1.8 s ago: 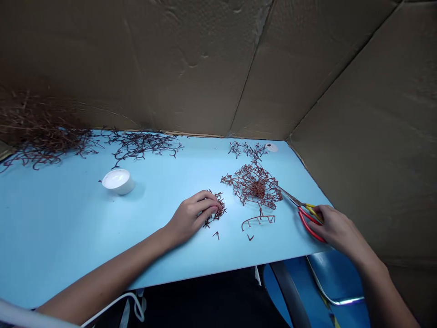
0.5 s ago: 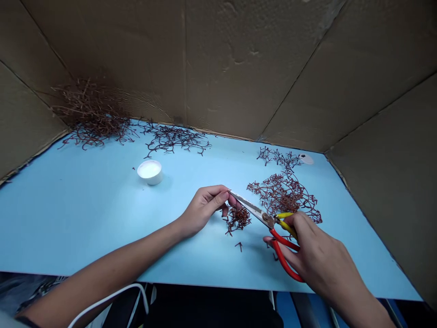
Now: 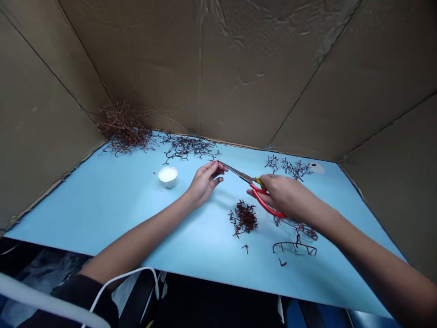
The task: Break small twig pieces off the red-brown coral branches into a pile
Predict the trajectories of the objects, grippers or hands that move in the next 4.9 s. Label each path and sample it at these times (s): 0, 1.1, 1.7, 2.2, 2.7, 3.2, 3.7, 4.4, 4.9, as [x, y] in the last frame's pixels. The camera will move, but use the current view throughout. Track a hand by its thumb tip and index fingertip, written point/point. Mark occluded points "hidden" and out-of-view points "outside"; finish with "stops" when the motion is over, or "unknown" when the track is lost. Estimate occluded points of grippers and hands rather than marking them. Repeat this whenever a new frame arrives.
scissors with red and yellow handles: [256, 187] [344, 230] [353, 246] stops
small red-brown coral branch: [295, 245] [295, 245] [295, 245] [291, 242] [330, 239] [379, 207] [385, 187] [276, 188] [255, 188]
left hand: [221, 161]/[220, 168] [237, 204]/[240, 206] [255, 214]/[263, 213] [276, 248]/[281, 247] [274, 260]/[270, 262] [254, 238]/[252, 237] [292, 195]/[291, 198] [283, 205]/[274, 203] [251, 194]/[244, 207]
right hand: [250, 188]/[264, 195] [340, 228]/[347, 232] [358, 253]/[363, 256] [302, 255]/[297, 238] [331, 237]/[325, 238] [383, 207]/[379, 214] [397, 181]/[398, 194] [294, 189]/[291, 193] [253, 196]/[251, 199]

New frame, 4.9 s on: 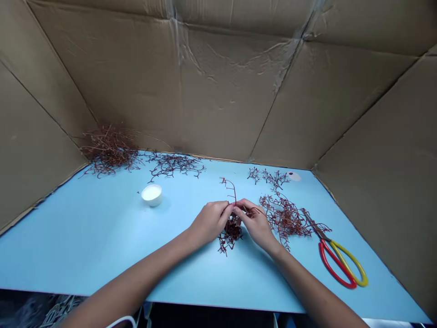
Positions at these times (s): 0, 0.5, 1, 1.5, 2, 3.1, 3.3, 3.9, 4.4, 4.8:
small red-brown coral branch: [236, 200] [237, 207] [254, 202] [240, 207] [247, 203] [255, 200] [250, 200] [248, 200] [246, 202] [237, 212]
left hand: [231, 206]/[227, 220] [238, 214]/[229, 224] [236, 208]/[224, 227] [244, 219]/[239, 225] [242, 215]/[232, 231] [242, 224]/[236, 231] [244, 227]/[245, 237] [236, 228]/[229, 228] [233, 225]/[233, 225] [222, 196]/[223, 197]
right hand: [232, 207]/[233, 211] [235, 214]/[237, 222] [251, 210]/[251, 221] [237, 210]/[239, 216] [248, 207]/[249, 219] [253, 203]/[249, 206] [252, 205]/[248, 211] [249, 205]/[242, 200] [247, 205]/[243, 211] [240, 211]/[238, 221]

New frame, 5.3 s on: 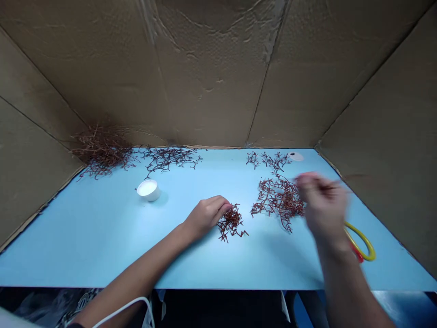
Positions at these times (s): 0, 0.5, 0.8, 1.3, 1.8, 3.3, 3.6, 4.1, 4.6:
small red-brown coral branch: [328, 185] [235, 161] [175, 159] hidden hidden hidden hidden hidden hidden
tangled bunch of red-brown coral branches: [280, 199] [280, 199] [280, 199] hidden hidden [328, 183] [370, 172] outside [432, 121]
left hand: [228, 202]/[227, 210] [237, 215]/[234, 214] [240, 218]/[237, 211] unknown
right hand: [301, 174]/[297, 185] [234, 159]/[238, 166] [161, 163]/[174, 159] unknown

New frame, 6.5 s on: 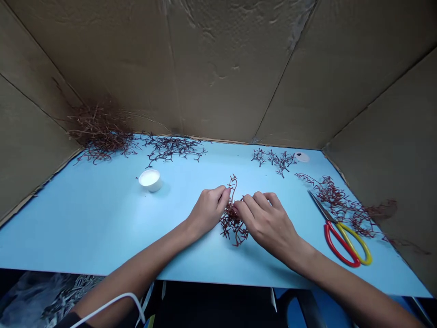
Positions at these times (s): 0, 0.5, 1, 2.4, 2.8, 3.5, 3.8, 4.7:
forked red-brown coral branch: [237, 208] [259, 218] [263, 188] [262, 195] [290, 182] [272, 188] [296, 183] [259, 202]
left hand: [229, 190]/[221, 204] [212, 173]/[206, 191] [237, 194]/[234, 206] [244, 202]/[241, 208] [231, 191]/[230, 203] [244, 202]/[242, 210] [222, 181]/[222, 191] [237, 194]/[237, 197]
right hand: [243, 205]/[242, 213] [269, 224]/[259, 226] [270, 194]/[259, 196] [265, 197]/[259, 199] [287, 187]/[286, 189] [276, 192]/[268, 192] [290, 188]/[285, 190] [257, 206]/[249, 205]

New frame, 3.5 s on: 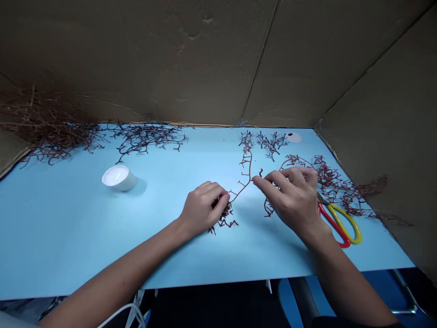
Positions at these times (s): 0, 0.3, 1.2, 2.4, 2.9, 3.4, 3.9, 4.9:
forked red-brown coral branch: [253, 179] [276, 174] [237, 199] [246, 200] [246, 199] [223, 219] [238, 213] [255, 204]
left hand: [227, 194]/[226, 204] [200, 173]/[201, 185] [219, 186]/[220, 190] [212, 182]/[206, 205] [202, 174]/[202, 185] [214, 172]/[209, 192] [205, 173]/[193, 195] [219, 198]/[220, 202]
right hand: [262, 180]/[254, 181] [278, 174]/[273, 177] [242, 197]/[234, 197] [253, 198]/[247, 203] [254, 194]/[246, 199] [227, 218]/[228, 220] [242, 209]/[250, 215] [269, 197]/[263, 203]

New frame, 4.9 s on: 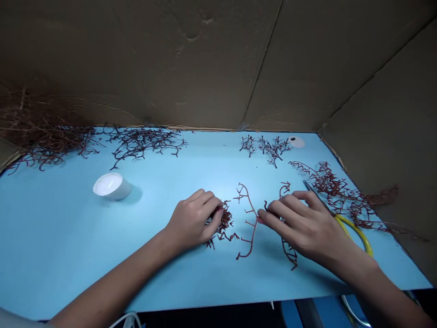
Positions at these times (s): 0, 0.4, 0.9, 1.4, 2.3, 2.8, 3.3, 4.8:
forked red-brown coral branch: [259, 219] [234, 227] [260, 246] [261, 210] [220, 214] [198, 280] [179, 261] [221, 272]
left hand: [219, 209]/[220, 213] [228, 203]/[221, 210] [223, 228]/[207, 256] [219, 211]/[218, 213] [224, 207]/[223, 216] [225, 252]/[192, 266] [199, 226]/[171, 237] [208, 269]/[182, 273]
right hand: [274, 212]/[267, 217] [243, 228]/[239, 229] [276, 243]/[267, 252] [272, 208]/[267, 211] [224, 214]/[228, 203] [224, 249]/[242, 262] [233, 217]/[225, 208] [225, 272]/[241, 286]

